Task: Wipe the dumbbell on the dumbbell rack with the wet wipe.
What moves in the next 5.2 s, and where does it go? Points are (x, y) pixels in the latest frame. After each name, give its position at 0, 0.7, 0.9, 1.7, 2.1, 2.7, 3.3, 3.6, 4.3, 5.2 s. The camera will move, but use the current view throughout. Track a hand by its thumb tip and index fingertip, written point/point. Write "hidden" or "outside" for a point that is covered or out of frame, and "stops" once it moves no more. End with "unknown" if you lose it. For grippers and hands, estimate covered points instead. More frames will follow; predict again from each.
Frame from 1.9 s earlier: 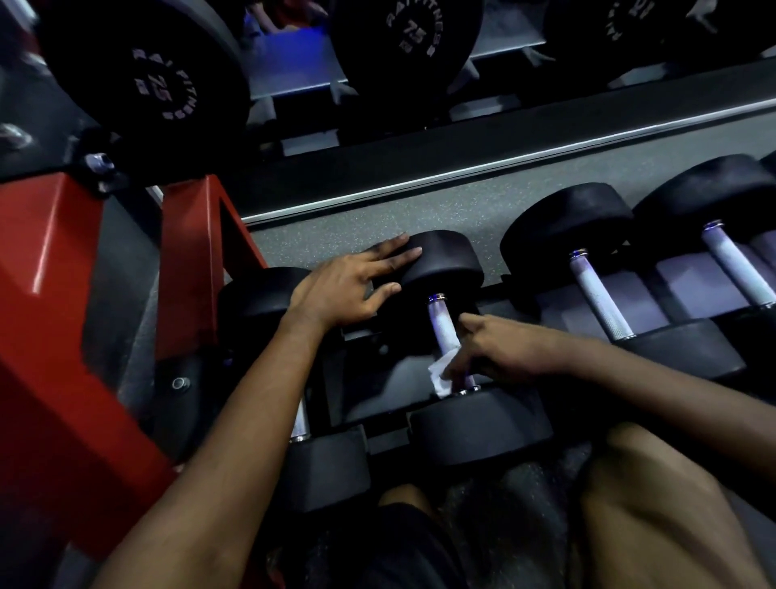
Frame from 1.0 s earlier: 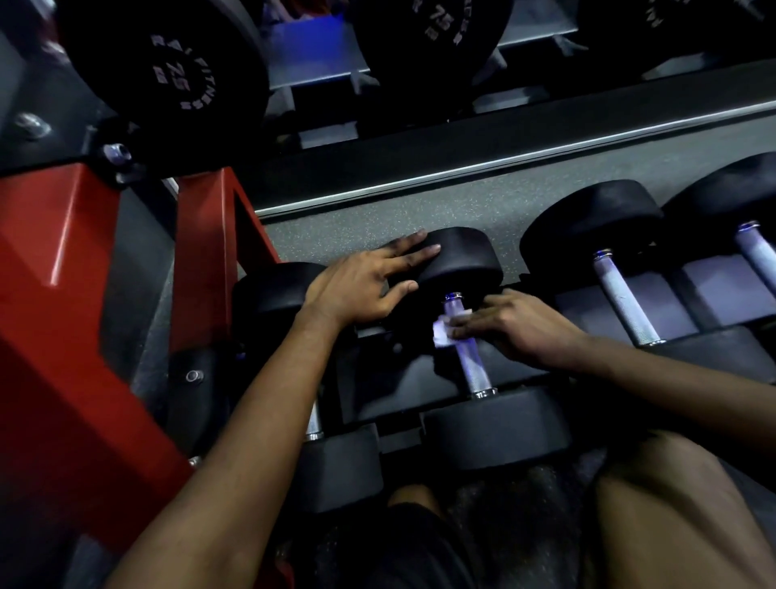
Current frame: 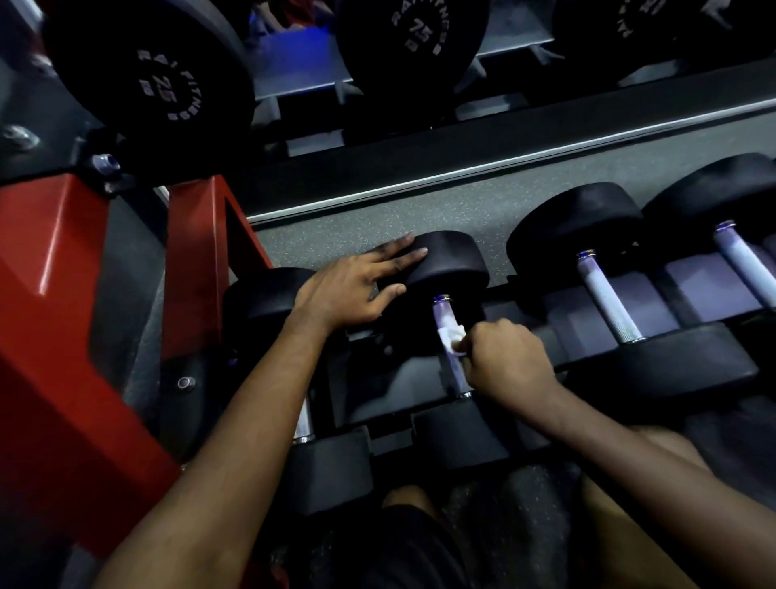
white wet wipe: (452, 338) (457, 333) (457, 329) (464, 335) (457, 316) (429, 330) (433, 324) (459, 365) (457, 369) (449, 346)
right hand: (462, 346)/(473, 344) (465, 347)/(467, 335) (444, 364)/(460, 328) (429, 365)/(458, 337) (428, 354)/(453, 319) (429, 320)/(427, 332) (440, 310)/(437, 328) (443, 330)/(459, 355) (443, 340)/(454, 368) (443, 339)/(453, 341)

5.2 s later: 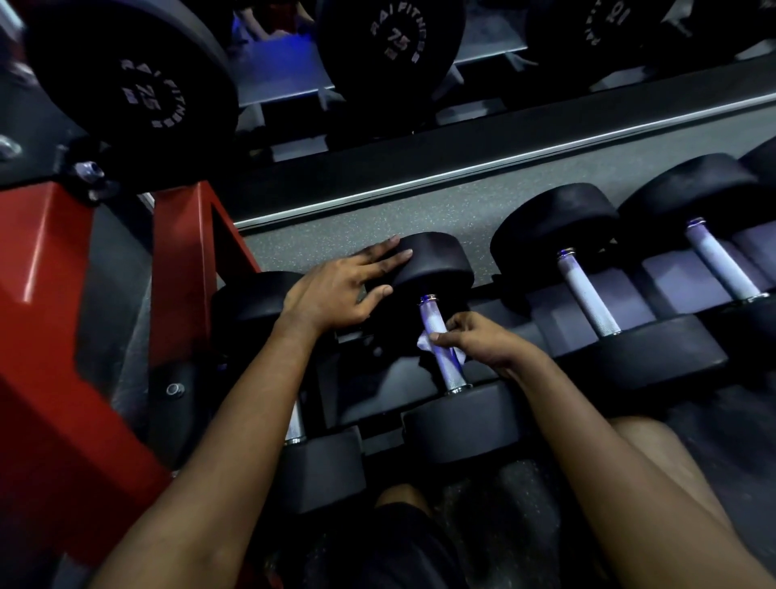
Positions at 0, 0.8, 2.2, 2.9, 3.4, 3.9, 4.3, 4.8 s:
white wet wipe: (436, 345) (504, 289) hidden (586, 248) hidden hidden hidden (581, 253)
left hand: (390, 287)/(410, 247) (418, 260)/(417, 255) (544, 233)/(589, 203) (540, 234)/(586, 204) stops
right hand: (431, 338)/(440, 340) (502, 291)/(512, 302) (539, 274)/(588, 257) (514, 279)/(586, 251) (545, 269)/(570, 263) (565, 264)/(564, 269) (528, 271)/(580, 257) (521, 293)/(575, 249)

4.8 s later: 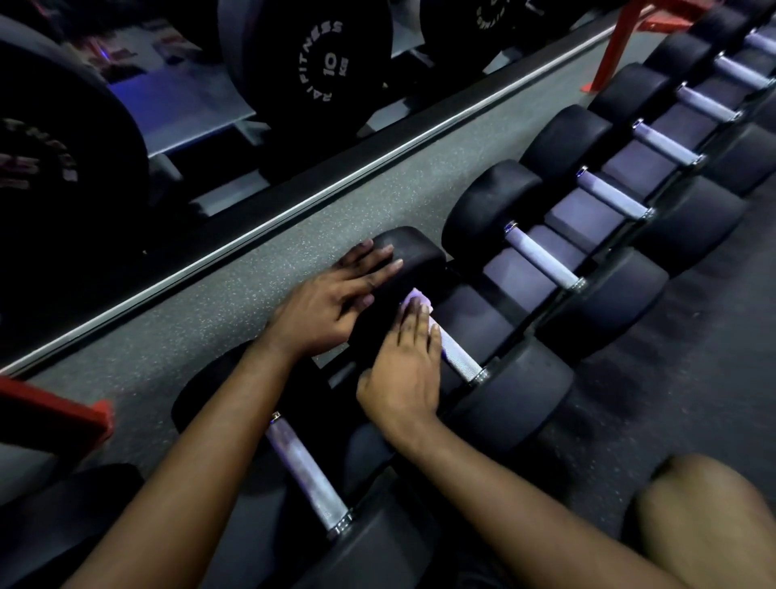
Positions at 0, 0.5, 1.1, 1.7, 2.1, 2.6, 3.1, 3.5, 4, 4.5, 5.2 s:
white wet wipe: (417, 301) (422, 310) (428, 311) (446, 331) (462, 348) (466, 356) (471, 365) (443, 340) hidden hidden (453, 355)
right hand: (374, 364)/(410, 299) (388, 361)/(422, 302) (399, 376)/(419, 308) (417, 394)/(426, 344) (426, 413)/(441, 372) (414, 390)/(440, 372) (433, 356)/(464, 358) (423, 362)/(452, 360) (407, 366)/(422, 323) (396, 366)/(417, 299) (475, 355)/(471, 343)

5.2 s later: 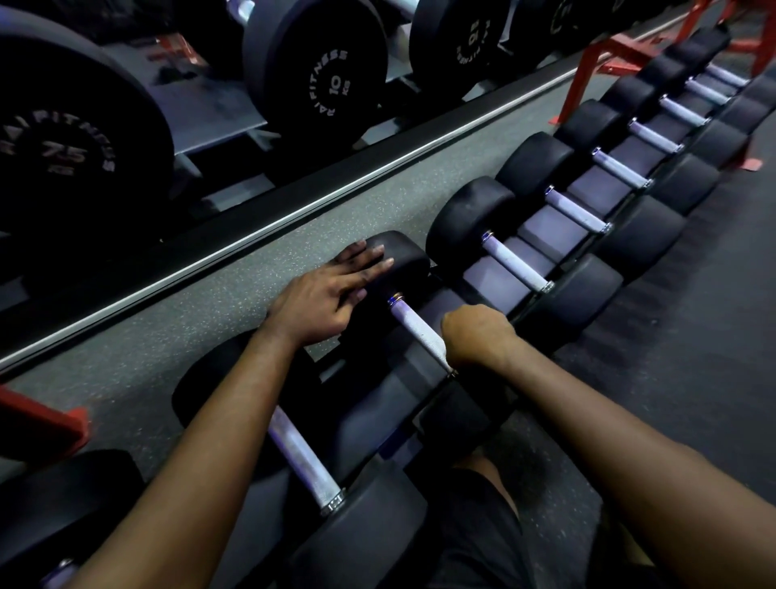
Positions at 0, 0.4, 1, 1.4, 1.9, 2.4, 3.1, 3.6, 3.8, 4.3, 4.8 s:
white wet wipe: (438, 346) (456, 353) (449, 361) (445, 366) (439, 372) (440, 377) (433, 387) (434, 385) (434, 385) (435, 383) (464, 331)
right hand: (457, 344)/(454, 335) (465, 340)/(468, 339) (465, 339)/(470, 342) (459, 344)/(465, 343) (442, 361)/(445, 360) (453, 368)/(448, 371) (443, 367)/(426, 343) (422, 360)/(418, 354) (433, 360)/(419, 348) (444, 374)/(427, 334) (473, 306)/(460, 322)

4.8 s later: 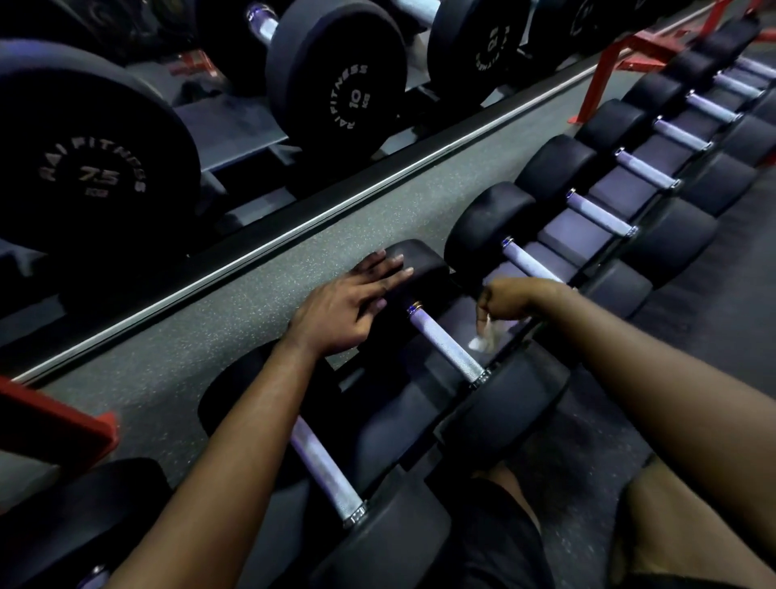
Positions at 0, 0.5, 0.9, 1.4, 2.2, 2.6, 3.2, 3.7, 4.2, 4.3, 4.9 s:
white wet wipe: (485, 340) (465, 335) (420, 327) (440, 308) (423, 339) (426, 343) (432, 348) (433, 351) (448, 364) (452, 370) (459, 377)
right hand: (494, 315)/(480, 331) (475, 326)/(460, 334) (432, 317)/(425, 321) (446, 302)/(442, 299) (437, 321)/(432, 328) (435, 328)/(431, 335) (432, 329)/(435, 335) (432, 335)/(441, 343) (441, 343)/(455, 350) (443, 351)/(459, 359) (444, 362)/(464, 364)

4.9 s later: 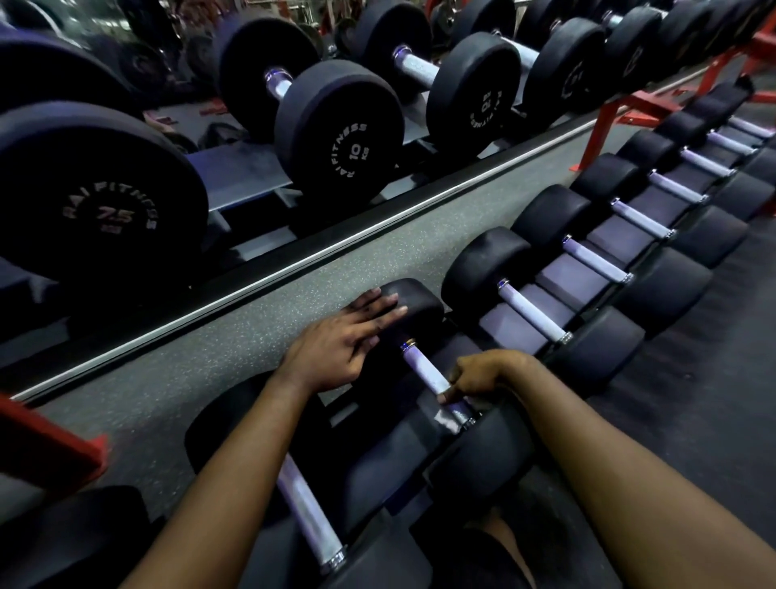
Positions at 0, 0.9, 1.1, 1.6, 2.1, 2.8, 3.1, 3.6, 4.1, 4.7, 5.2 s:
white wet wipe: (450, 418) (530, 308) (577, 292) (554, 283) hidden hidden hidden hidden (523, 275) hidden hidden
left hand: (374, 336)/(404, 303) (486, 275)/(508, 256) (493, 284)/(517, 254) (515, 248)/(529, 237) (526, 238)/(534, 240) (524, 235)/(532, 236) stops
right hand: (435, 401)/(455, 404) (535, 309)/(528, 307) (584, 293)/(572, 288) (554, 286)/(550, 279) (510, 287)/(511, 279) (474, 314)/(523, 273) (490, 302)/(514, 282) (490, 301)/(516, 282) (492, 294)/(521, 273) (496, 291)/(503, 287) (493, 295)/(504, 284)

